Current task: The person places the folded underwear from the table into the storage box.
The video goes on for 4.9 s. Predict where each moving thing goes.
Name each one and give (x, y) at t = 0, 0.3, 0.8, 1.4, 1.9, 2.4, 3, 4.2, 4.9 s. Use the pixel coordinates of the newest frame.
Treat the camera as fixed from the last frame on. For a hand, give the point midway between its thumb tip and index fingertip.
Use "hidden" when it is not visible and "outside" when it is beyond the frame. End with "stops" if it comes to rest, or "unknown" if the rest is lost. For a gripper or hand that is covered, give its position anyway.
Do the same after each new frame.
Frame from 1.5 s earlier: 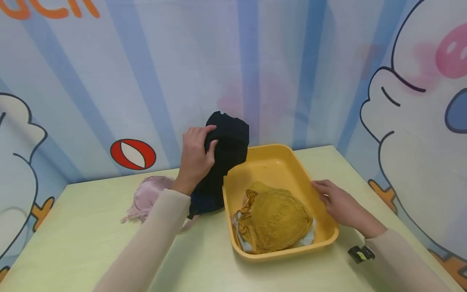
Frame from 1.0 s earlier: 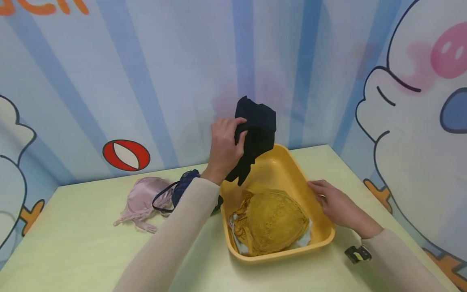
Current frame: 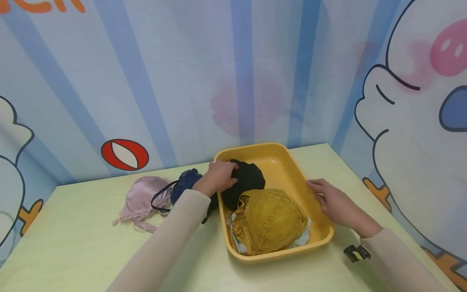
pink satin bra: (146, 198) (146, 198) (146, 198) (146, 198) (146, 198) (145, 197) (142, 190) (116, 154) (135, 136)
left hand: (238, 172) (237, 173) (209, 163) (158, 173) (142, 187) (145, 188) (138, 178) (113, 146) (130, 131)

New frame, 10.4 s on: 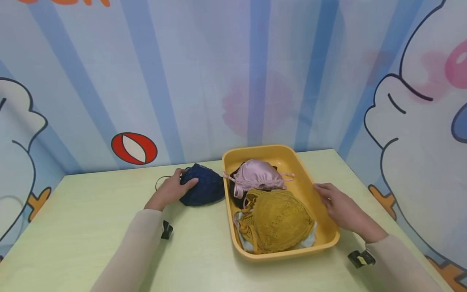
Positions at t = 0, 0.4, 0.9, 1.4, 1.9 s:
navy lace bra: (202, 185) (204, 181) (201, 173) (195, 155) hidden
left hand: (194, 173) (200, 172) (199, 163) (189, 148) unknown

